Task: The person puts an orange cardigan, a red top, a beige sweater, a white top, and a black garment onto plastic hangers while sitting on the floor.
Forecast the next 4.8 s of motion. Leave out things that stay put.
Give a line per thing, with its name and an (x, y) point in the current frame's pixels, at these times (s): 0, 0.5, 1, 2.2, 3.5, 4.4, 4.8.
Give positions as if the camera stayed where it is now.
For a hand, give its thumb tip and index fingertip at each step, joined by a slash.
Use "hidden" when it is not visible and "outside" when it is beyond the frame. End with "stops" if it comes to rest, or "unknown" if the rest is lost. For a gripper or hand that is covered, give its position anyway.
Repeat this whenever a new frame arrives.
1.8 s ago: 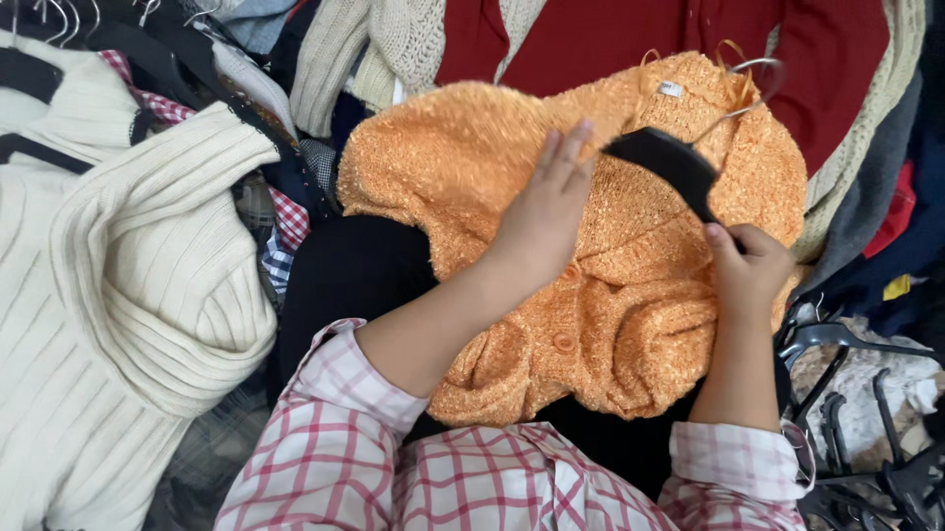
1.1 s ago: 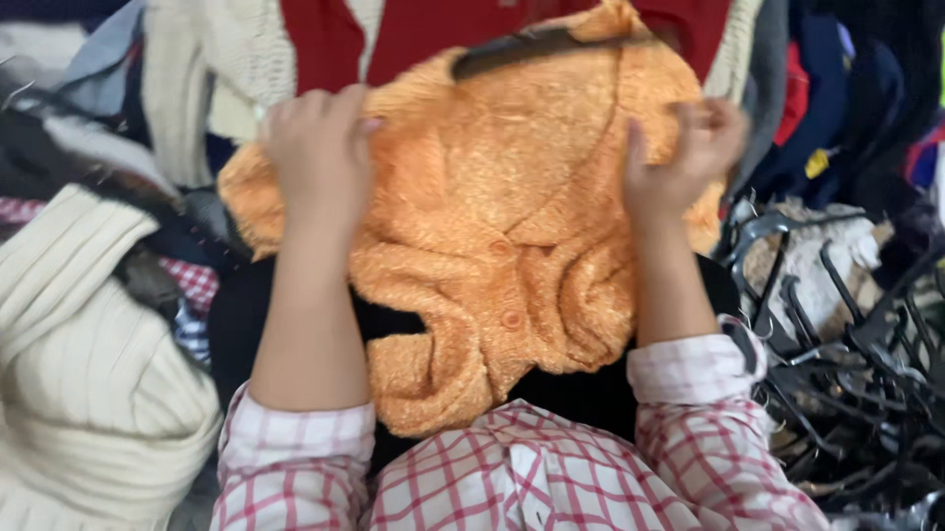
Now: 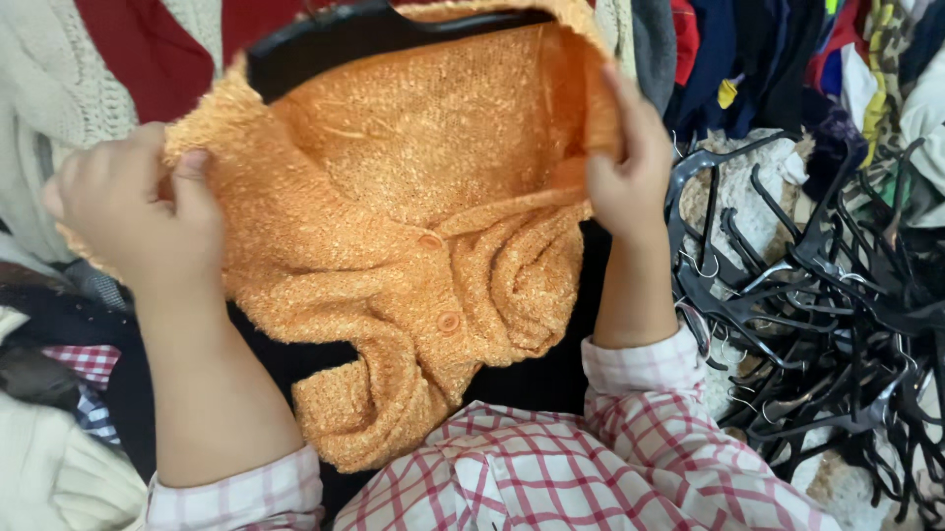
orange knit cardigan: (399, 236) (396, 246) (365, 260) (375, 268) (396, 219) (373, 207) (372, 202)
black plastic hanger: (337, 37) (389, 104) (407, 136) (384, 110) hidden (368, 3) outside
left hand: (207, 157)/(178, 170) (231, 166)/(217, 159) (222, 191)/(219, 171) (211, 178)/(204, 179) (429, 271)/(423, 244) (411, 271)/(434, 236) (428, 274)/(427, 272)
right hand: (612, 150)/(610, 76) (537, 118)/(595, 69) (703, 35)/(683, 26) (535, 144)/(551, 53) (429, 280)/(445, 268) (551, 26)/(560, 7) (573, 71)/(577, 69)

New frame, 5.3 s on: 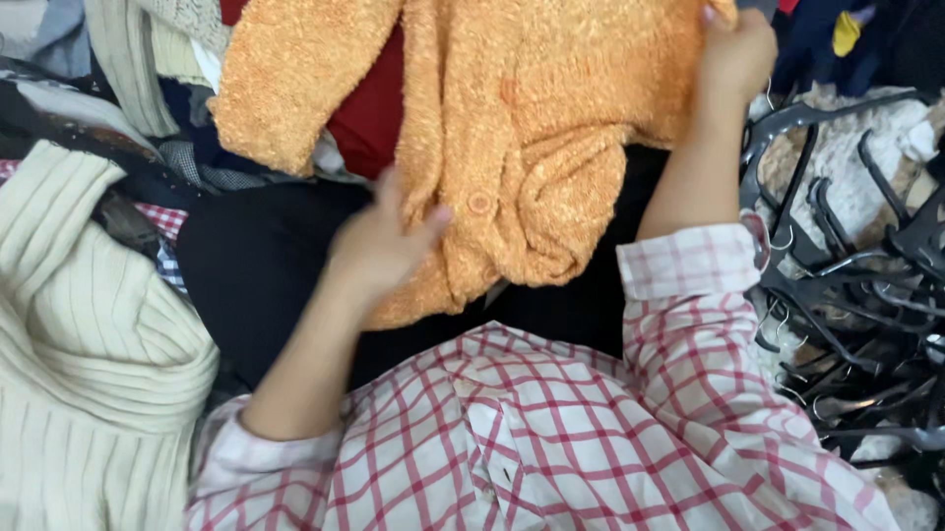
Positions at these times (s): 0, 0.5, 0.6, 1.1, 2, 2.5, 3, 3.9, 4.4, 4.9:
orange knit cardigan: (502, 125) (447, 98) (455, 72) outside outside (138, 384) stops
red top: (369, 118) (369, 118) (369, 118) (369, 118) (369, 118) (369, 118) (369, 118) (498, 157) (483, 159) (492, 215)
left hand: (445, 215)/(395, 172) (423, 237)/(420, 202) (301, 219)/(297, 160) unknown
right hand: (712, 7)/(732, 28) (636, 15)/(647, 41) (652, 5)/(663, 32) outside (501, 245)/(464, 241) (632, 124)/(627, 123) (612, 88)/(636, 75) (551, 204)/(551, 198) (592, 127)/(596, 119) (584, 182)/(598, 129)

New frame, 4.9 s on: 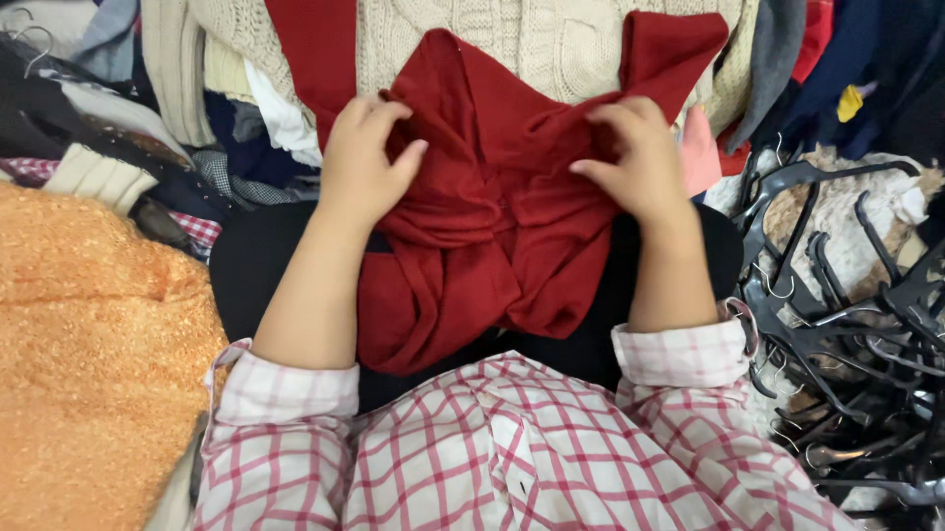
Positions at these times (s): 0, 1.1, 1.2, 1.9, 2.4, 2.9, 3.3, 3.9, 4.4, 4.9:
red top: (487, 199) (482, 148) (484, 156) (484, 178) (489, 181) (492, 185) (495, 178) (491, 185) stops
left hand: (424, 160)/(407, 126) (404, 125)/(393, 96) (466, 206)/(459, 144) (477, 163)/(479, 154) (489, 164)/(483, 147) (479, 154)/(473, 148) (497, 171)/(492, 154) (479, 159)/(485, 155) (476, 167)/(493, 137) (491, 163)/(480, 144)
right hand: (578, 178)/(594, 126) (618, 116)/(634, 99) (555, 163)/(569, 137) (531, 155)/(524, 149) (516, 169)/(519, 151) (524, 176)/(532, 178) (518, 165)/(532, 177) stops

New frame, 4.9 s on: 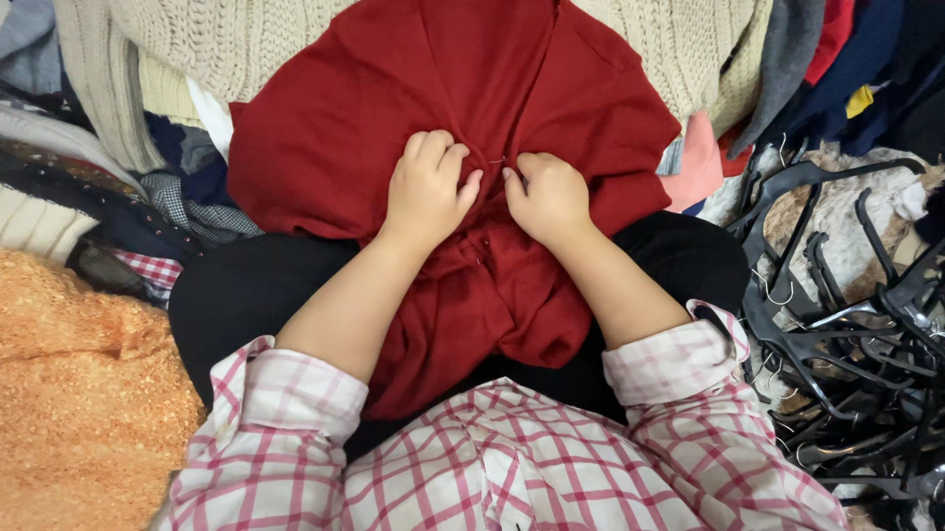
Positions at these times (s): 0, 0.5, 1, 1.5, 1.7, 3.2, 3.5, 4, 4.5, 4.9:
red top: (475, 199) (479, 198) (478, 192) (463, 157) (457, 181) (457, 181) (457, 181) (457, 181) (457, 181) (465, 192)
black plastic hanger: (799, 173) (799, 173) (799, 173) (799, 173) (799, 173) (490, 62) (460, 91) (571, 1) (584, 130) (694, 69)
left hand: (477, 181)/(465, 162) (473, 172)/(464, 166) (484, 171)/(482, 164) (525, 203)/(542, 164) (517, 201)/(520, 158) (335, 104)/(357, 71) (346, 87)/(366, 123) (497, 185)/(504, 174) (466, 193)/(467, 159) (422, 55)/(392, 44)
right hand: (510, 181)/(524, 192) (508, 180)/(523, 192) (511, 181)/(520, 173) (615, 165)/(622, 158) (817, 187)/(811, 179) (543, 271)/(530, 258) (524, 261)/(514, 254) (487, 231)/(488, 214) (618, 146)/(630, 107) (729, 110)/(751, 71)

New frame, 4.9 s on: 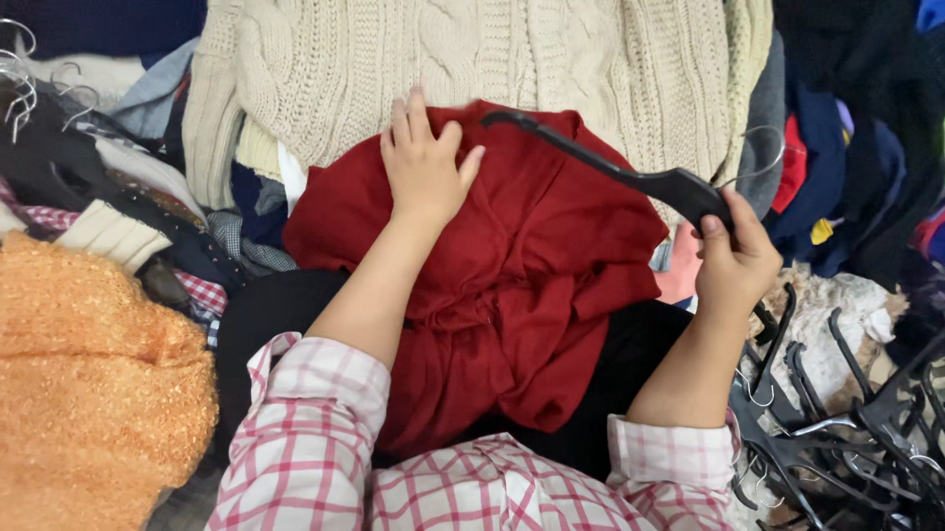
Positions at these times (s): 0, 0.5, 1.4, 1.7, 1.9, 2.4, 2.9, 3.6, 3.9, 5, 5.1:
red top: (487, 265) (480, 265) (475, 267) (488, 276) (486, 286) (488, 280) (482, 298) (499, 223) (498, 224) (506, 302) (495, 297)
black plastic hanger: (687, 192) (651, 202) (508, 164) (486, 154) (478, 163) (484, 173) (509, 195) hidden hidden hidden hidden
left hand: (476, 155)/(454, 145) (453, 195)/(469, 145) (446, 210)/(434, 198) (422, 197)/(416, 176) (413, 196)/(406, 184) (409, 209)/(394, 205) (436, 214)/(430, 196) (433, 258)/(384, 252) (494, 319)/(479, 309) (366, 429)/(373, 362) (387, 430)/(385, 378)
right hand: (713, 225)/(729, 199) (678, 229)/(686, 208) (538, 233)/(544, 221) (576, 223)/(589, 222) (635, 224)/(636, 200) (692, 241)/(680, 209) (605, 240)/(614, 220) (652, 227)/(659, 242) (531, 316)/(554, 321) (627, 490)/(638, 374) (589, 458)/(597, 413)

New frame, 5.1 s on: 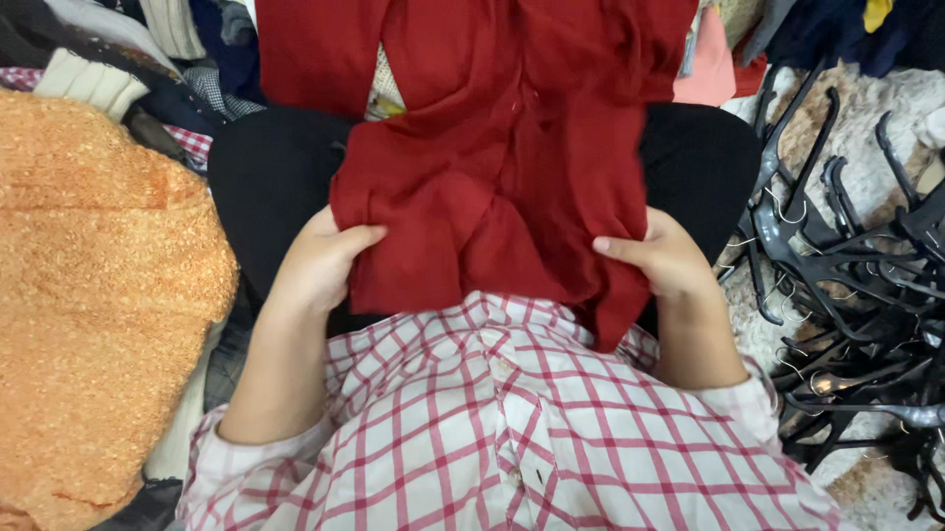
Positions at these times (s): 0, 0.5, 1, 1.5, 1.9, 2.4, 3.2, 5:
red top: (495, 133) (489, 14) (480, 14) (482, 64) (488, 101) (488, 95) (491, 78) (497, 57)
left hand: (390, 238)/(381, 194) (500, 239)/(487, 218) (487, 230)/(496, 216) (471, 131)/(464, 111) outside outside outside outside
right hand: (599, 254)/(606, 214) (594, 12)/outside outside (664, 1)/outside (651, 43)/(660, 31) (619, 66)/(622, 34) (642, 44)/(661, 15) (616, 20)/outside

